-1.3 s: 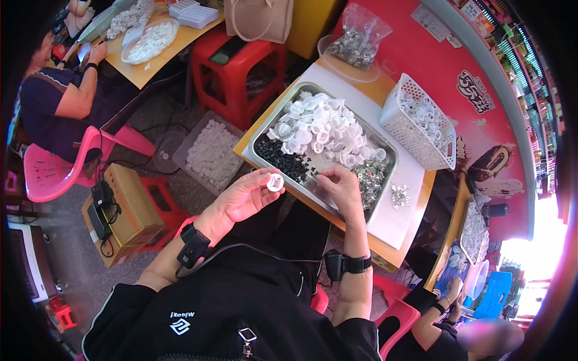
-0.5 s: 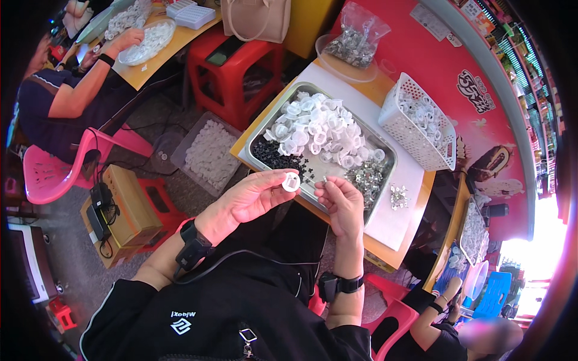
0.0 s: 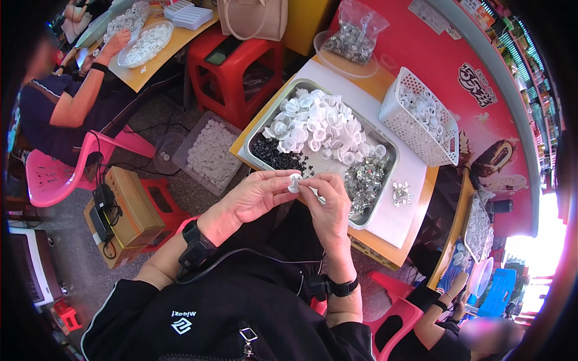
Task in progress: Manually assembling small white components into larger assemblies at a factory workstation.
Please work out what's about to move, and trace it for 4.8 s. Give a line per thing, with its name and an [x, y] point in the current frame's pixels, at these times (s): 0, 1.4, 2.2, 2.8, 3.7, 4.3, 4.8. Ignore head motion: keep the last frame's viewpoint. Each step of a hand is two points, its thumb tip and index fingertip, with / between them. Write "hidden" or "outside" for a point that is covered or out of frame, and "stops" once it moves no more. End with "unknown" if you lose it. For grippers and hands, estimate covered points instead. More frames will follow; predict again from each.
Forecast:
white round plastic housing: [294, 183] [298, 189] [300, 198] [304, 202] [288, 197] [303, 189] [309, 195]
left hand: [285, 176]/[297, 171] [294, 182]/[300, 182] [297, 192]/[302, 193] [296, 195]/[306, 194] [280, 189]/[291, 189] [292, 179]/[305, 182] [299, 182]/[309, 184]
right hand: [301, 188]/[304, 180] [298, 201]/[299, 192] [300, 209]/[302, 199] [306, 210]/[311, 198] [316, 174]/[316, 170] [344, 179]/[342, 174] [341, 185]/[338, 180]

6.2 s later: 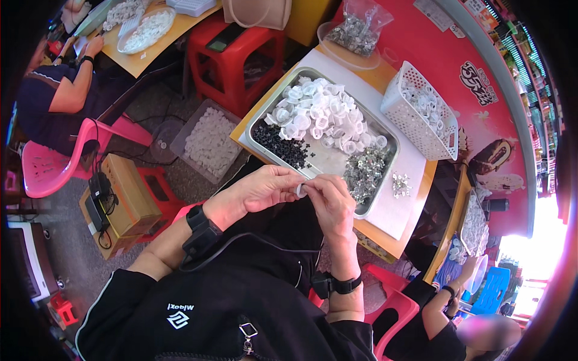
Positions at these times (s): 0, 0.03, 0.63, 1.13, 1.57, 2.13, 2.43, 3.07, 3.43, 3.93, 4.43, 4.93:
white round plastic housing: [301, 190] [300, 189] [308, 182] [308, 182] [307, 180] [309, 187] [382, 159] hidden hidden hidden hidden hidden
white round plastic housing: hidden hidden hidden hidden hidden hidden hidden hidden [334, 167] [301, 195] [297, 192] [293, 189]
left hand: [297, 175]/[304, 180] [297, 174]/[304, 179] [300, 185]/[303, 180] [301, 185]/[301, 181] [298, 187]/[300, 181] [302, 191]/[304, 186] [286, 180]/[290, 175] [283, 177]/[287, 174] [298, 177]/[304, 171] [296, 193]/[304, 187] unknown
right hand: [307, 188]/[310, 183] [307, 188]/[310, 183] [309, 185]/[313, 182] [309, 188]/[313, 185] [309, 188]/[317, 186] [317, 189]/[323, 188] [388, 156]/[387, 155] [352, 149]/[355, 143] [339, 172]/[342, 167] [315, 193]/[316, 189] [347, 189]/[347, 179] [338, 182]/[340, 175]

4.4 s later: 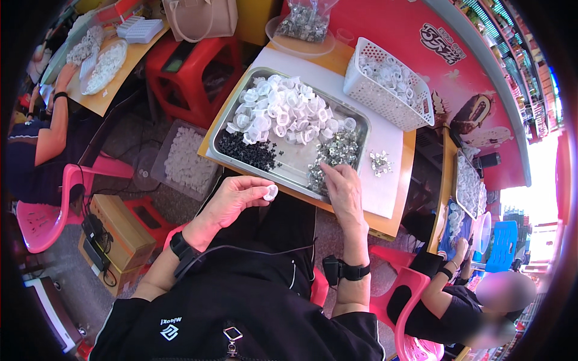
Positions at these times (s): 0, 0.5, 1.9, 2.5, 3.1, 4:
white round plastic housing: [273, 193] [268, 191] [275, 176] [274, 175] [272, 177] [274, 181]
small silver metal clip: hidden hidden [300, 165] [276, 175] hidden hidden
right hand: [325, 179]/[323, 169] [314, 174]/[314, 167] [299, 169]/[297, 164] [279, 184]/[278, 174] [276, 189]/[274, 182] [274, 195]/[271, 181]

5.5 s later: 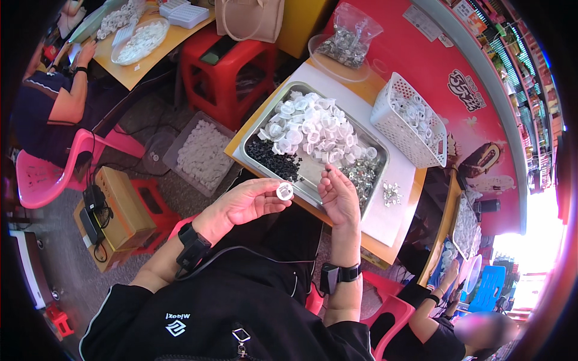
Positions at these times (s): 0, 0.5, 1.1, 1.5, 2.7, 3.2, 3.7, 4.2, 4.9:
white round plastic housing: [284, 191] [286, 193] [288, 195] [289, 196] [282, 204] [286, 203] [293, 194] [294, 195] [287, 202]
small black plastic piece: [327, 167] [328, 170] [329, 179] [318, 185] [284, 200] [288, 201] [293, 192] [293, 194] [290, 197]
right hand: [331, 171]/[327, 164] [333, 173]/[329, 167] [332, 179]/[329, 175] [321, 188]/[320, 183] [291, 204]/[289, 196] [295, 199]/[296, 194] [297, 195]/[300, 191] [294, 197]/[300, 193] [295, 200]/[297, 194]

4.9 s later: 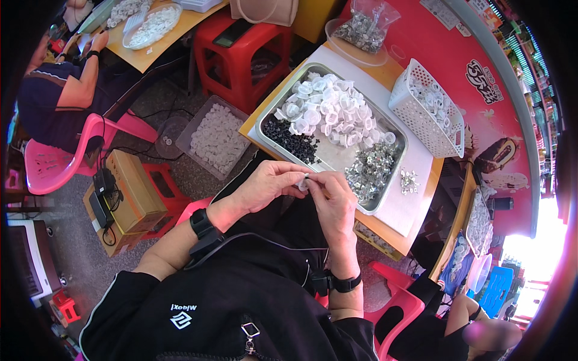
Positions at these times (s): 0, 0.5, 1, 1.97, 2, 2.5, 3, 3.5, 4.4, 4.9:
white round plastic housing: [303, 184] [299, 182] [299, 185] [301, 191] [302, 190] [312, 174] [313, 173] [312, 175] [293, 185] [309, 173]
left hand: [299, 174]/[311, 172] [292, 168]/[305, 172] [295, 170]/[302, 175] [297, 179]/[305, 182] [297, 179]/[307, 181] [303, 181]/[306, 171] [301, 181]/[304, 173] [302, 180]/[305, 173] [297, 161]/[299, 183] [301, 158]/[307, 167]
right hand: [311, 182]/[314, 175] [314, 185]/[318, 180] [308, 187]/[312, 181] [308, 187]/[311, 182] [308, 186]/[311, 182] [312, 181]/[320, 175] [313, 182]/[321, 179] [313, 183]/[320, 182] [299, 188]/[300, 180] [310, 178]/[312, 173]

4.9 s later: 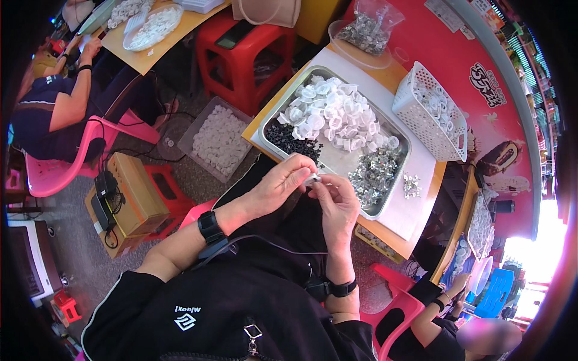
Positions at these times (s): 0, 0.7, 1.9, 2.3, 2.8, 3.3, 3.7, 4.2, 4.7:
white round plastic housing: hidden hidden hidden [349, 150] [320, 196] [295, 183] [297, 185] [303, 183] [318, 185]
left hand: [305, 165]/[311, 174] [309, 185]/[311, 178] [268, 153]/[273, 158] [275, 162]/[280, 167] [303, 181]/[322, 190] [288, 172]/[300, 174] [289, 172]/[302, 174] [295, 169]/[309, 173] [311, 171]/[324, 177]
right hand: [314, 184]/[316, 179] [320, 189]/[326, 188] [367, 141]/[370, 131] [346, 158]/[350, 146] [328, 202]/[330, 194] [366, 183]/[367, 177] [350, 178]/[354, 173] [359, 170]/[359, 169] [373, 174]/[369, 167]

